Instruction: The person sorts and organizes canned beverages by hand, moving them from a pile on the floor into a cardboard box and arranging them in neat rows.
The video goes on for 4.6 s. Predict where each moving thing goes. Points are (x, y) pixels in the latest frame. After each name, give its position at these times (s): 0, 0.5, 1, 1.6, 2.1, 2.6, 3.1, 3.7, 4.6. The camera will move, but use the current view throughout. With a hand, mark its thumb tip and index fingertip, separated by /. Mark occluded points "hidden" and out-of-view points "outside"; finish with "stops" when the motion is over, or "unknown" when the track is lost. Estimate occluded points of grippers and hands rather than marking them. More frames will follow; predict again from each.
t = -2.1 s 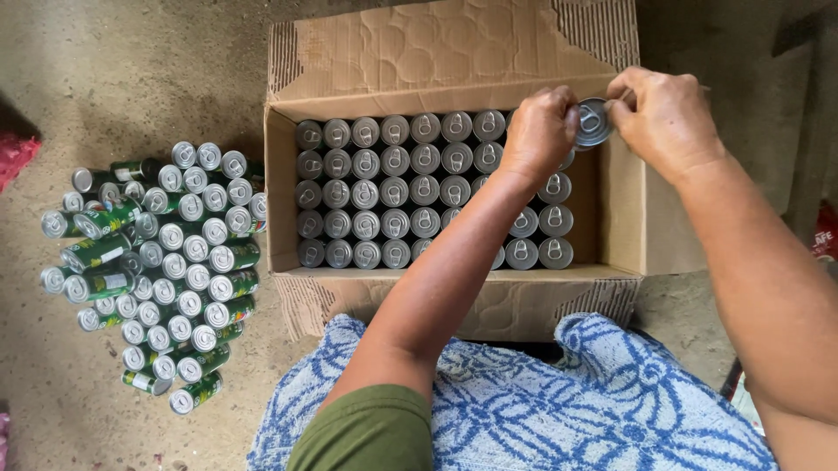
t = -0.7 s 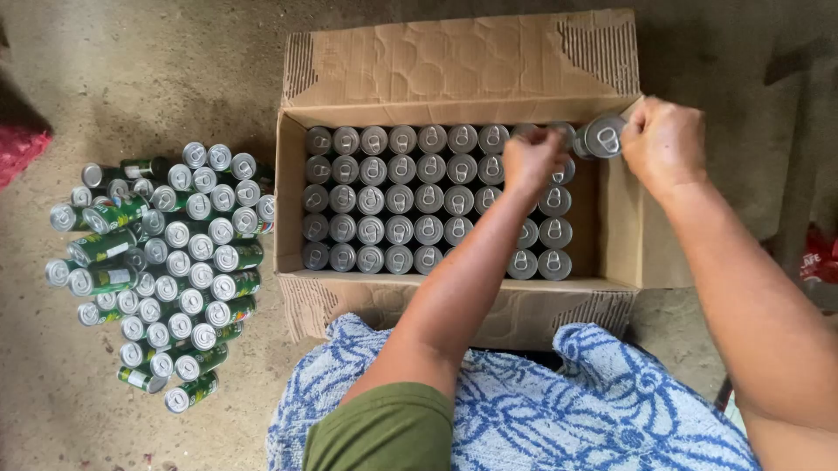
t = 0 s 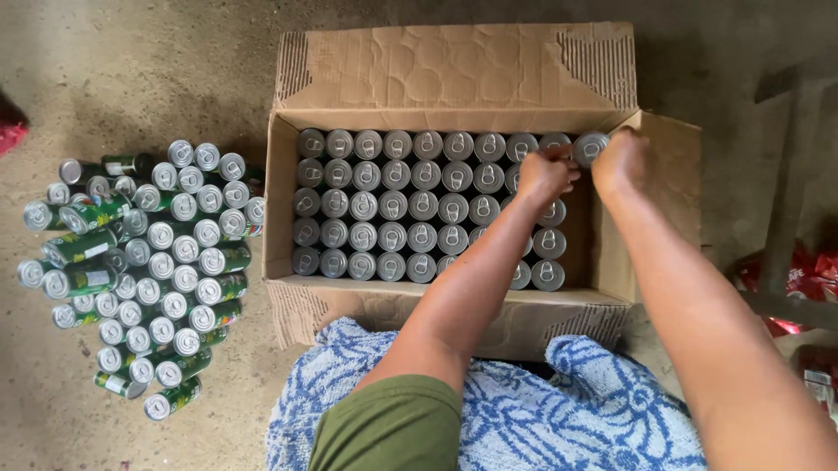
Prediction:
left hand: (565, 166)/(572, 149) (572, 179)/(582, 159) (571, 180)/(582, 159) (570, 167)/(577, 139) (574, 161)/(580, 134) (573, 162)/(581, 137) (575, 166)/(574, 155) (580, 166)/(575, 130) (567, 172)/(572, 149)
right hand: (606, 152)/(622, 144) (591, 183)/(598, 175) (580, 182)/(569, 178) (594, 173)/(601, 155) (586, 176)/(600, 154) (584, 182)/(596, 157) (583, 176)/(601, 156) (580, 165)/(600, 150) (579, 177)/(595, 152)

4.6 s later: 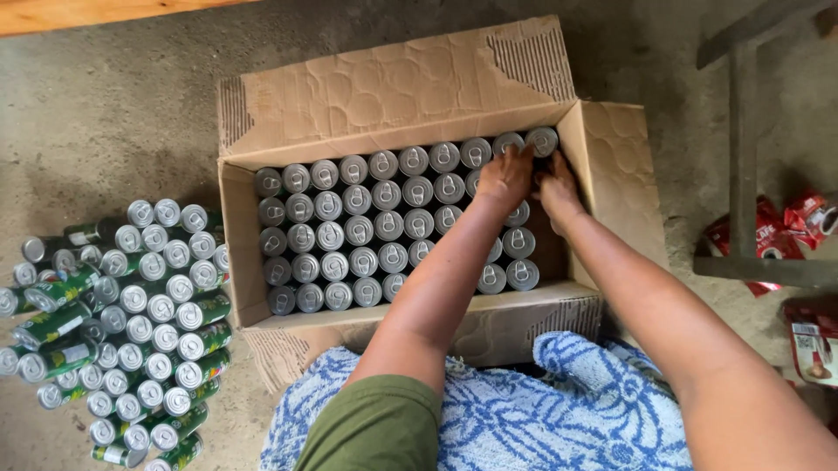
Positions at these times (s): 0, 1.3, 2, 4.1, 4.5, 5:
green can with silver pull-tab lid: (541, 143) (531, 146) (538, 141) hidden hidden (580, 144)
green can with silver pull-tab lid: (189, 395) (189, 395) (189, 395) (158, 435) (162, 435) outside
left hand: (525, 172)/(527, 149) (512, 181)/(514, 168) (514, 188)/(515, 180) (212, 396)/(194, 401) (212, 398)/(202, 400) (208, 442)/(192, 447)
right hand: (540, 174)/(553, 147) (537, 159)/(538, 155) (534, 163)/(530, 157) (403, 263)/(402, 255) (235, 416)/(229, 406) (228, 427)/(181, 417)

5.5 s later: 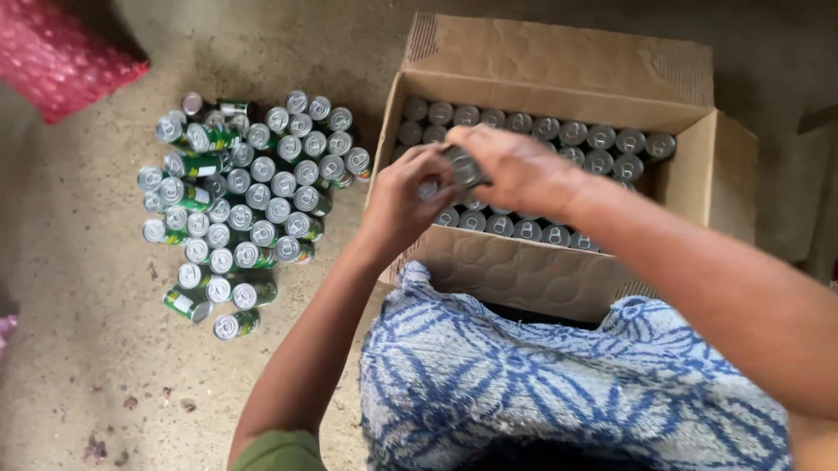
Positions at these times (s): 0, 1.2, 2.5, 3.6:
green can with silver pull-tab lid: (458, 169) (664, 154) (619, 166) (619, 166)
left hand: (454, 193)/(445, 178) (635, 156)/(628, 152) (592, 180)/(590, 179) (594, 168)/(592, 169)
right hand: (466, 195)/(450, 140) (655, 179)/(663, 135) (628, 187)/(625, 187) (600, 214)/(605, 205)

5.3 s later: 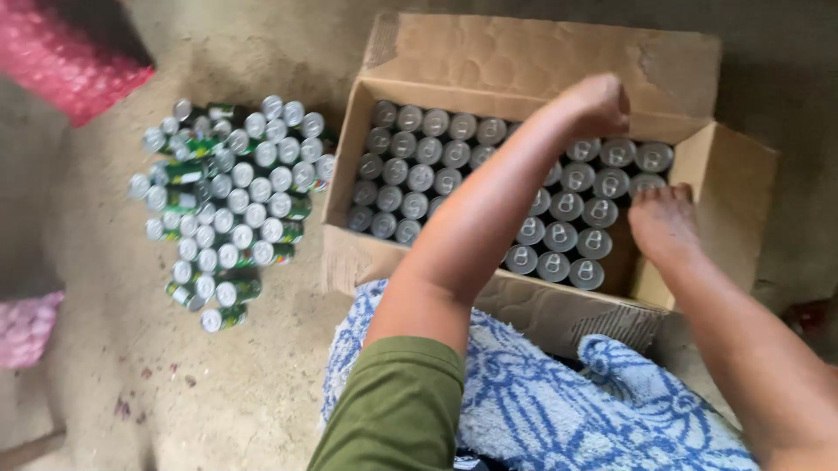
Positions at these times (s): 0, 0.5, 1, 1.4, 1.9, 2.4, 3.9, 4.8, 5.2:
green can with silver pull-tab lid: (271, 254) (271, 254) (271, 254) (270, 261) (260, 271) (295, 285) (701, 195) (676, 202) (673, 212)
left hand: (623, 125)/(615, 123) (387, 172)/(376, 180) (286, 268)/(275, 269) (292, 263)/(258, 260) (286, 269)/(252, 265) (304, 284)/(294, 205) (688, 242)/(701, 161) (664, 172)/(661, 164) (658, 194)/(656, 187)

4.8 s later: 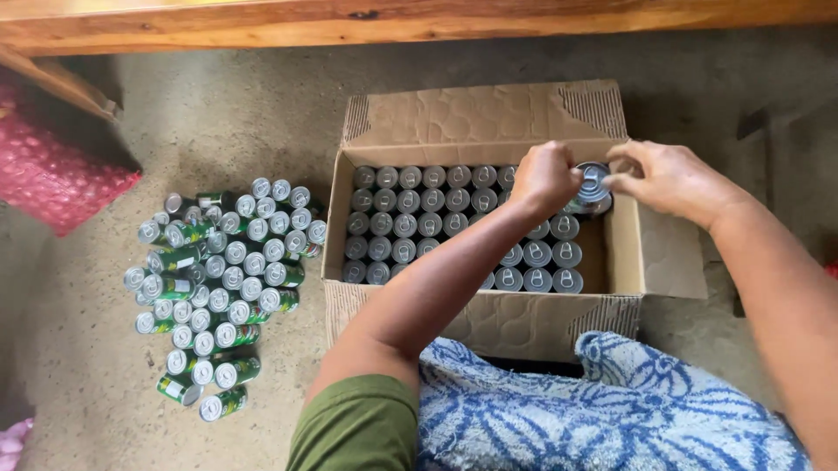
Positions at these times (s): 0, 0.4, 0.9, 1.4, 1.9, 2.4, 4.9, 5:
green can with silver pull-tab lid: (589, 187) (597, 205) (587, 216) (589, 218) (586, 220) (584, 221) hidden hidden
left hand: (577, 171)/(573, 167) (582, 196)/(580, 192) (576, 212)/(574, 211) (582, 215)/(575, 213) (576, 217)/(569, 215) (574, 220)/(567, 218) (267, 330)/(262, 331) (271, 331)/(265, 331)
right hand: (608, 189)/(610, 156) (612, 198)/(616, 196) (600, 209)/(600, 210) (589, 250)/(591, 254) (577, 261)/(582, 258) (578, 262)/(582, 259) (517, 252)/(514, 246) (517, 252)/(514, 246)

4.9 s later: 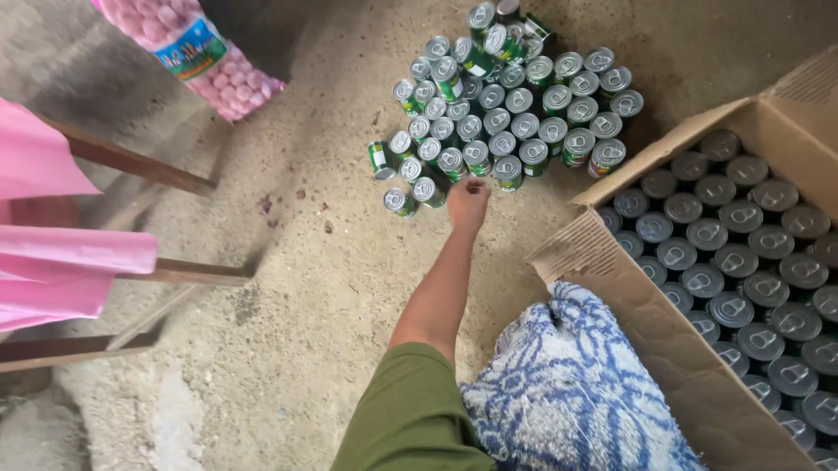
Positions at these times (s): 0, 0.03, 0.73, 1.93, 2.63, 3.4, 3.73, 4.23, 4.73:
green can with silver pull-tab lid: (508, 171) (508, 171) (495, 168) outside outside outside outside outside outside
left hand: (489, 186)/(483, 183) (490, 189)/(484, 185) (508, 180)/(482, 156) outside outside outside outside outside outside
right hand: (798, 362)/(797, 353) (798, 362)/(797, 353) (578, 282)/(577, 277) outside outside outside outside outside outside

